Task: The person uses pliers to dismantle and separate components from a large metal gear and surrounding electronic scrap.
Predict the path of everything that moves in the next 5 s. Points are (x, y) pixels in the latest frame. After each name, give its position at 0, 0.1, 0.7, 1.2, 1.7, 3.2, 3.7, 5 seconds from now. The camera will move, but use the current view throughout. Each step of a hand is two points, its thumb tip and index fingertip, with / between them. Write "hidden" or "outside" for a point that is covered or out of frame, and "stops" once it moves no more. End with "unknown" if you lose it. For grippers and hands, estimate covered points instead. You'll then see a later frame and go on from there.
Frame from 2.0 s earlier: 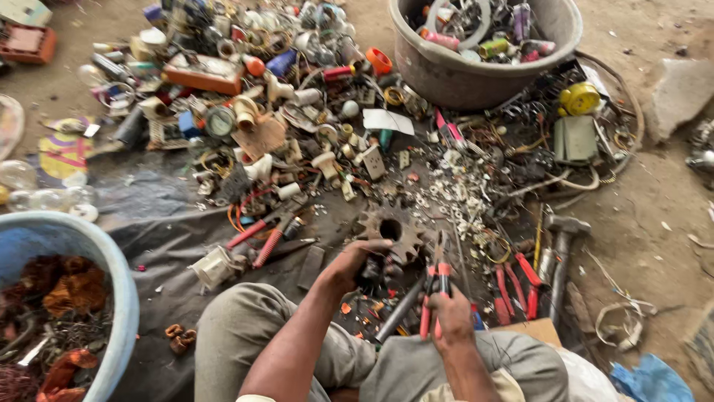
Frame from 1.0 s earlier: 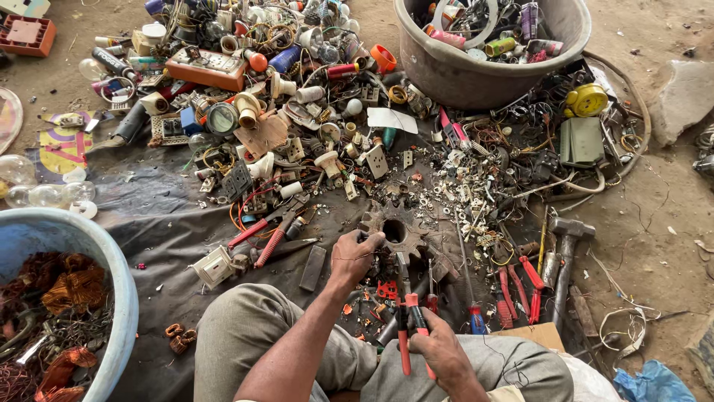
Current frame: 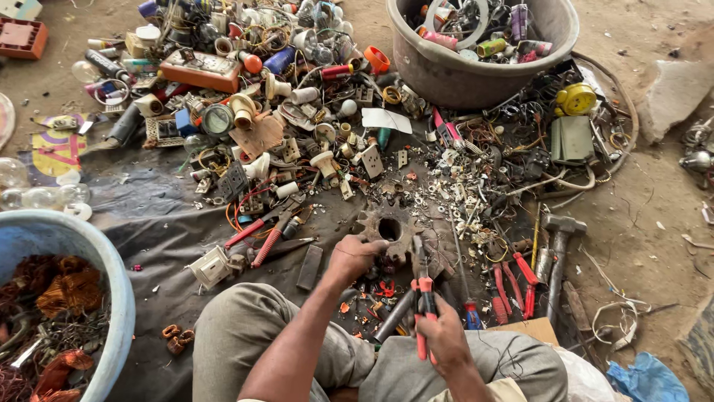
red and black handled pliers: (424, 290) (425, 298) (450, 291) (417, 309) (398, 273) (430, 252) (413, 251) (410, 247)
small dark motor part with wire windings: (376, 259) (358, 245) (349, 233) (350, 237) (359, 233) (334, 191) (345, 202) (366, 215)
left hand: (385, 242)/(376, 246) (366, 235)/(352, 244) (358, 222)/(345, 236) (341, 212)/(346, 227) (350, 207)/(353, 223) (331, 175)/(330, 188) (330, 176)/(338, 185) (362, 191)/(361, 208)
right hand: (419, 322)/(410, 293) (422, 335)/(412, 301) (441, 325)/(436, 302) (423, 350)/(411, 326) (401, 305)/(403, 302) (426, 286)/(422, 273) (421, 290)/(408, 262) (410, 276)/(400, 252)

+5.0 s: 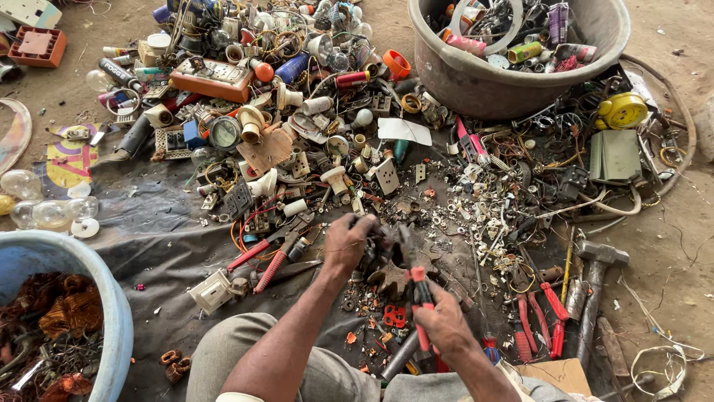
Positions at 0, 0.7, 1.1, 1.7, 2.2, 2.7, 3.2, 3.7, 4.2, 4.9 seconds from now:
red and black handled pliers: (418, 279) (436, 267) (449, 262) (457, 276) (412, 293) (413, 286) (415, 285) (412, 304) (422, 295) (424, 326)
small dark motor part with wire windings: (371, 241) (361, 237) (376, 267) (359, 232) (359, 238) (366, 244) (369, 244) (359, 232) (359, 237) (352, 234)
left hand: (367, 216)/(367, 233) (360, 219)/(357, 231) (385, 242)/(379, 259) (349, 208)/(350, 227) (350, 210)/(351, 221) (359, 215)/(359, 228) (364, 216)/(359, 229) (368, 219)/(355, 223) (359, 222)/(352, 239) (354, 224)/(339, 230)
right hand: (418, 314)/(408, 283) (431, 305)/(425, 283) (438, 288)/(440, 279) (452, 307)/(443, 281) (425, 332)/(412, 316) (419, 324)/(408, 308) (419, 325)/(419, 317) (418, 347)/(416, 340) (424, 333)/(426, 329) (445, 363)/(424, 347)

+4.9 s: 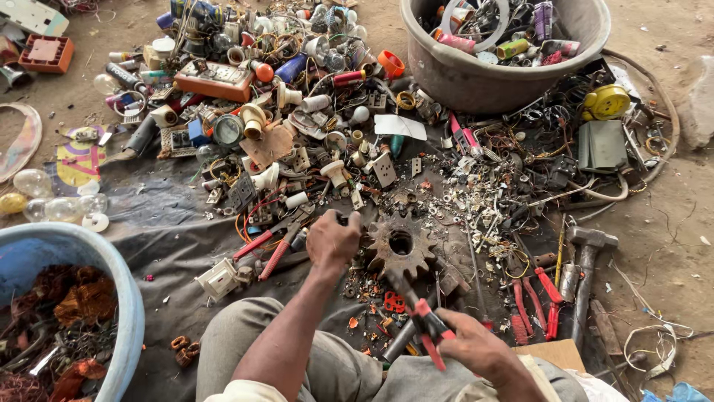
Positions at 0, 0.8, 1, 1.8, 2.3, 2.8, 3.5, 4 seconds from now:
red and black handled pliers: (422, 312) (392, 282) (395, 287) (429, 281) (428, 286) (446, 265) (469, 269) (498, 263)
small dark motor part with wire windings: (351, 227) (346, 225) (345, 226) (342, 224) (332, 224) (357, 258) (329, 225) (322, 238)
left hand: (353, 217)/(339, 224) (356, 213)/(340, 217) (344, 211)/(342, 225) (338, 205)/(331, 216) (314, 199)/(328, 204) (365, 233)/(374, 241) (301, 202)/(313, 209) (338, 216)/(343, 224)
right hand: (443, 346)/(423, 332) (393, 316)/(396, 310) (395, 320)/(396, 316) (418, 311)/(417, 301) (422, 317)/(421, 300) (431, 291)/(433, 280) (456, 297)/(458, 283) (482, 287)/(486, 276)

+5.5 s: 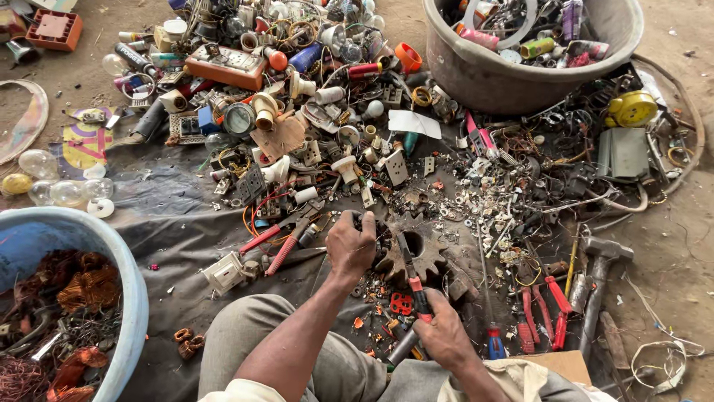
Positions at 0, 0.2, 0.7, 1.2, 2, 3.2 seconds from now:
red and black handled pliers: (415, 285) (414, 285) (414, 284) (444, 271) (485, 267) (410, 278)
small dark motor part with wire windings: (367, 230) (370, 232) (364, 239) (362, 246) (345, 257) (360, 228)
left hand: (368, 213)/(360, 223) (372, 215)/(366, 226) (346, 214)/(356, 211) (368, 221)/(374, 232) (349, 234)/(340, 244) (366, 208)/(354, 231)
right hand: (420, 321)/(417, 307) (417, 318)/(420, 310) (418, 320)/(417, 312) (441, 301)/(443, 302) (473, 296)/(476, 288) (413, 311)/(414, 303)

